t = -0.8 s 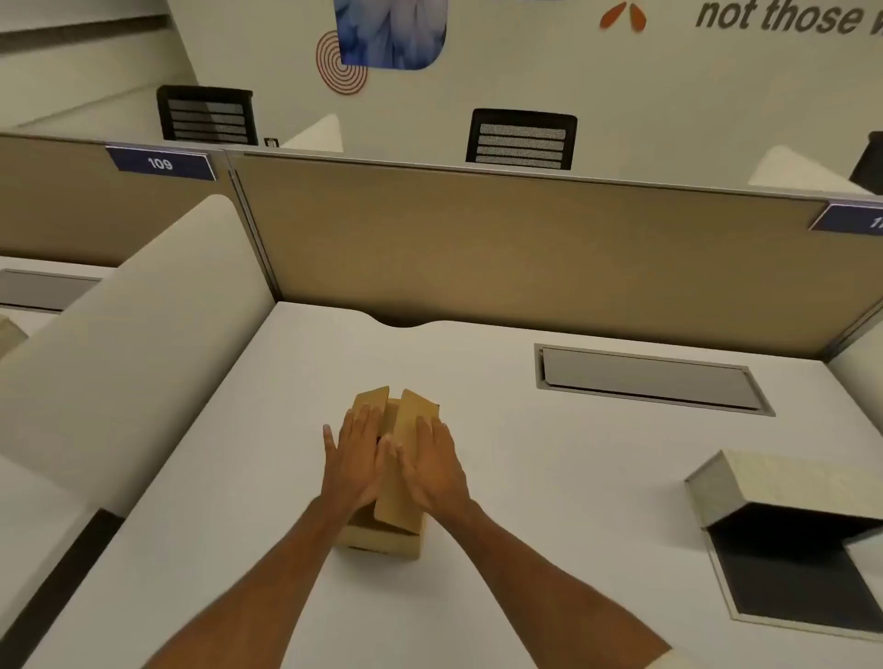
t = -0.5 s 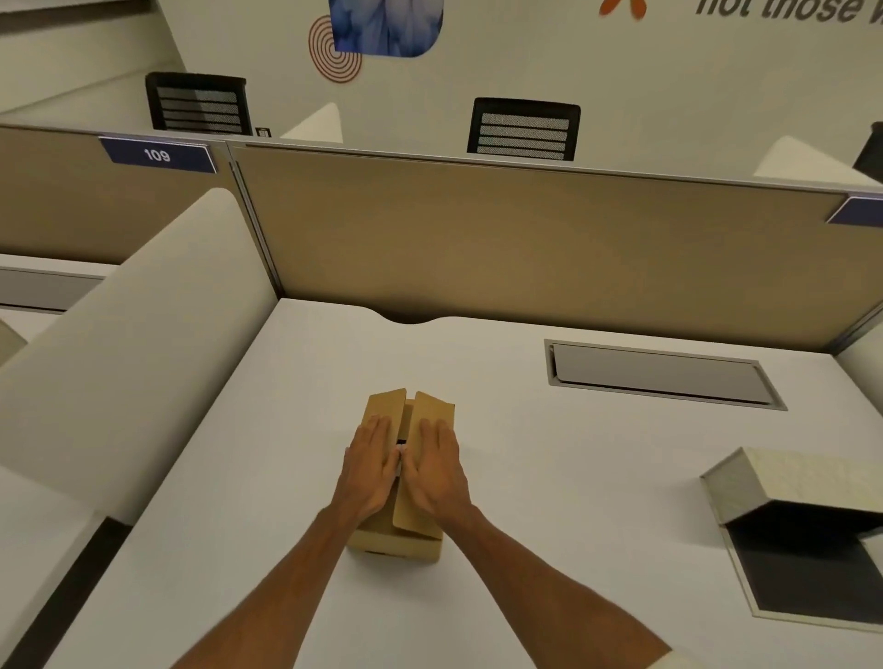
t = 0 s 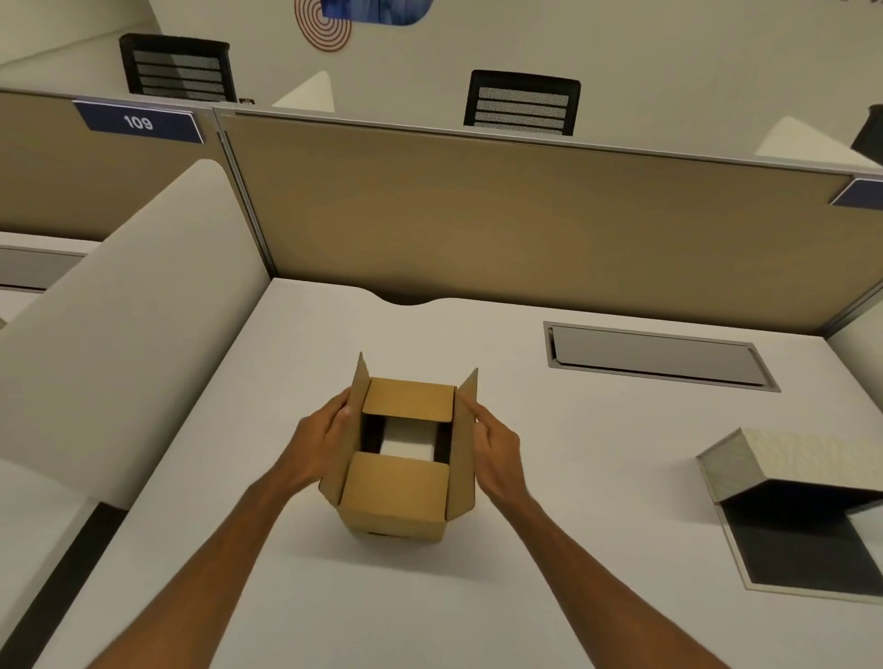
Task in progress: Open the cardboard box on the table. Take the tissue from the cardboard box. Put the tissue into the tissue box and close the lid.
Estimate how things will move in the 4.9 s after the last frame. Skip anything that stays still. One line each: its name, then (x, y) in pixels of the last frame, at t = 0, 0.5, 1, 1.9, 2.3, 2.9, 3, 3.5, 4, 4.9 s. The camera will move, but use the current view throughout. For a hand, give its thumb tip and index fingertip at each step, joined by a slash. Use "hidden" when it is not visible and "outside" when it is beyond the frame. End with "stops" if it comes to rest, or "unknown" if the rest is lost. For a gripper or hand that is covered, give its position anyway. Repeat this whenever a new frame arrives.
stack of white tissues: (408, 439) (408, 439) (408, 439) (408, 439) (399, 453) (400, 456) (396, 454) (389, 434) (531, 394) outside
left hand: (346, 408)/(354, 390) (320, 435)/(312, 417) (384, 431)/(345, 385) (382, 551)/(344, 439) (382, 548)/(345, 439) (385, 549)/(346, 440) (384, 548)/(346, 440) (383, 544)/(348, 436) (428, 410)/(421, 402) (755, 473)/(734, 463)
right hand: (480, 418)/(466, 396) (481, 448)/(482, 428) (426, 423)/(435, 389) (435, 366)/(461, 342) (397, 445)/(436, 439) (393, 451)/(420, 451) (385, 450)/(416, 450) (385, 417)/(402, 415) (511, 372)/(510, 374) (869, 425)/(834, 429)

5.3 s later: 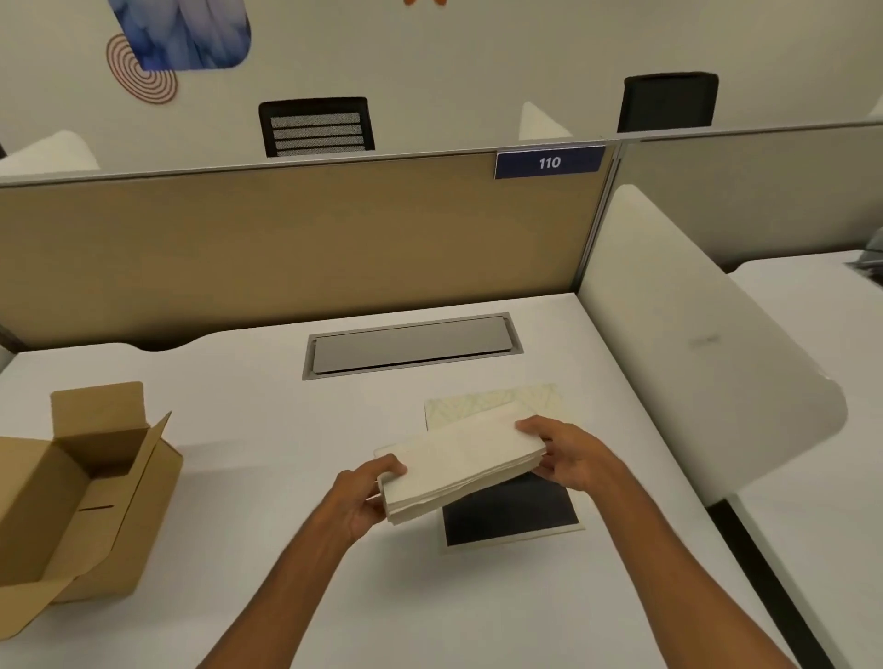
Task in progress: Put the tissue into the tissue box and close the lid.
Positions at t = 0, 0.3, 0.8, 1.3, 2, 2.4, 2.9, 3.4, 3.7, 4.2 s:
stack of white tissues: (459, 461) (500, 476) (505, 488) stops
cream patterned tissue box with hinged lid: (504, 476) (504, 476) (504, 476) (504, 476) (504, 476) (504, 476) (504, 476) (504, 476) (504, 476) (499, 437)
left hand: (409, 477)/(404, 470) (453, 483)/(438, 482) (464, 497)/(447, 493) (464, 494)/(444, 490) (461, 491)/(447, 489) (460, 481)/(440, 485) (450, 479)/(440, 488) (447, 476)/(433, 486) (447, 480)/(435, 486) (428, 434)/(431, 440)
right hand: (517, 430)/(524, 429) (550, 459)/(554, 461) (554, 472)/(558, 474) (556, 473)/(562, 476) (558, 468)/(569, 473) (561, 454)/(576, 465) (561, 446)/(578, 463) (560, 447)/(576, 466) (561, 450)/(572, 467) (573, 416)/(569, 431)

